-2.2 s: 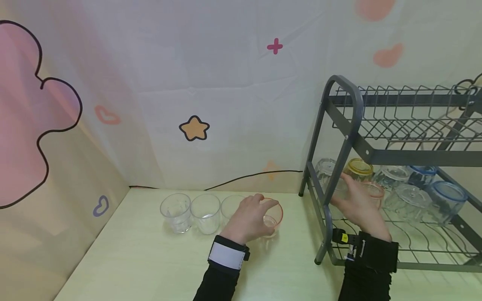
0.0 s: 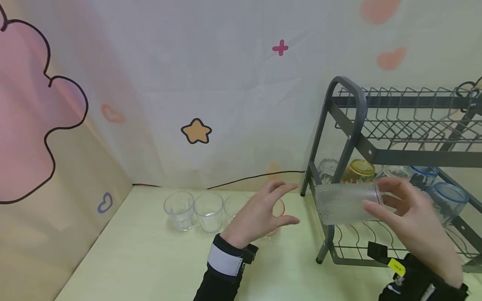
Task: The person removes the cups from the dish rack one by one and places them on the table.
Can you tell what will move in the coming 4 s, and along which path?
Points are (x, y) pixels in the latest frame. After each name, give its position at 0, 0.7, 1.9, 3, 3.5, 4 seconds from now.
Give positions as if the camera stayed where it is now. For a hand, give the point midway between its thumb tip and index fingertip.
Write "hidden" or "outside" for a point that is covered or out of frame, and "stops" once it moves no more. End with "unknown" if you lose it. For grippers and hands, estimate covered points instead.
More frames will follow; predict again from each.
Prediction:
frosted textured cup: (348, 203) (331, 197) (312, 203) (252, 228) (217, 237) (202, 248)
left hand: (298, 200) (312, 200) (298, 200) (253, 223) (226, 231) (212, 233)
right hand: (364, 191) (346, 186) (353, 186) (364, 173) (364, 177) (360, 179)

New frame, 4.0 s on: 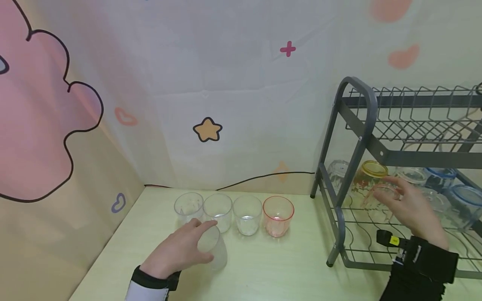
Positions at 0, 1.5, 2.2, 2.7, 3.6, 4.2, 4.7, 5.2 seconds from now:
frosted textured cup: (211, 248) (184, 236) (183, 236) (183, 237) (181, 233) stops
pink transparent cup: (378, 201) (376, 204) (374, 203) (380, 203) (381, 208) (349, 203) (327, 197) (292, 201)
left hand: (221, 234) (197, 222) (196, 222) (200, 222) (225, 216) (251, 211) (276, 213) (284, 206)
right hand: (372, 181) (366, 185) (364, 189) (370, 188) (387, 191) (356, 189) (335, 187) (306, 191)

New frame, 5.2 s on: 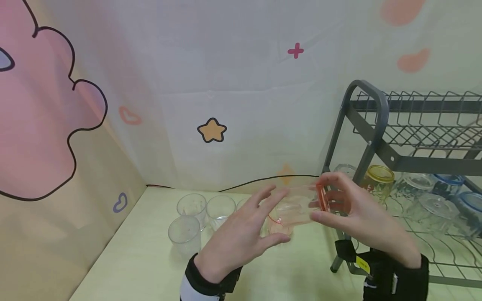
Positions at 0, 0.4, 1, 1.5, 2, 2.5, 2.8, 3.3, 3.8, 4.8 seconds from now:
pink transparent cup: (298, 205) (299, 205) (296, 208) (279, 208) (256, 220) (230, 230) (226, 237) (222, 241) (222, 240) (221, 244)
left hand: (290, 209) (292, 207) (290, 208) (277, 208) (259, 216) (238, 227) (233, 230) (232, 232) (231, 233) (228, 233)
right hand: (312, 195) (313, 194) (308, 196) (314, 196) (362, 190) (411, 186) (411, 190) (417, 194) stops

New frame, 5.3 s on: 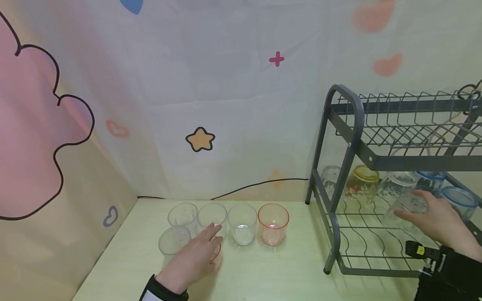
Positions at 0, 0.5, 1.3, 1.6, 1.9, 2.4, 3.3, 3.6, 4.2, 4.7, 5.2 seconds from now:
clear faceted glass: (404, 211) (407, 211) (404, 201) (391, 202) (381, 210) (347, 210) (310, 209) (303, 209) (296, 211) (274, 210) (257, 227)
left hand: (221, 244) (224, 244) (250, 229) (259, 221) (266, 215) (279, 213) (289, 209) (290, 209) (286, 210) (270, 209) (261, 221)
right hand: (399, 195) (401, 195) (400, 181) (390, 184) (385, 193) (356, 198) (320, 197) (314, 196) (312, 197) (351, 195) (394, 187)

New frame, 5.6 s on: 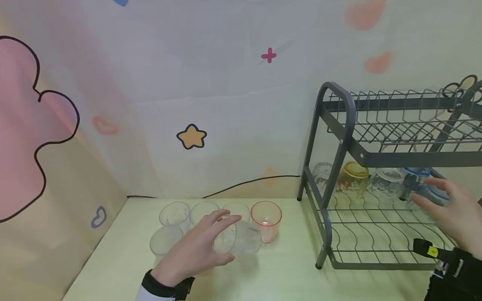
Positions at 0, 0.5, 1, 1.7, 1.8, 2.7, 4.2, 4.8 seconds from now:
clear faceted glass: (236, 238) (231, 249) (234, 254) (233, 253) (232, 252) (231, 246) stops
blue transparent cup: (435, 199) (435, 199) (429, 200) (426, 201) (425, 200) (424, 215) hidden (393, 222)
left hand: (242, 231) (235, 241) (240, 245) (242, 244) (245, 244) (246, 243) (308, 228) (316, 220)
right hand: (413, 182) (411, 181) (423, 186) (421, 187) (419, 187) (417, 189) unknown

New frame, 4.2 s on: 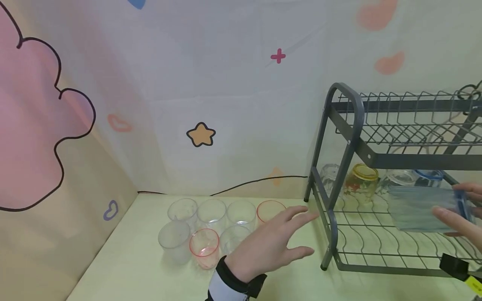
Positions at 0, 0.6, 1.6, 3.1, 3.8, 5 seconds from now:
blue transparent cup: hidden (379, 213) (324, 210) (289, 236) (277, 248) (275, 250)
left hand: (313, 227) (321, 220) (310, 209) (290, 227) (284, 242) (282, 242)

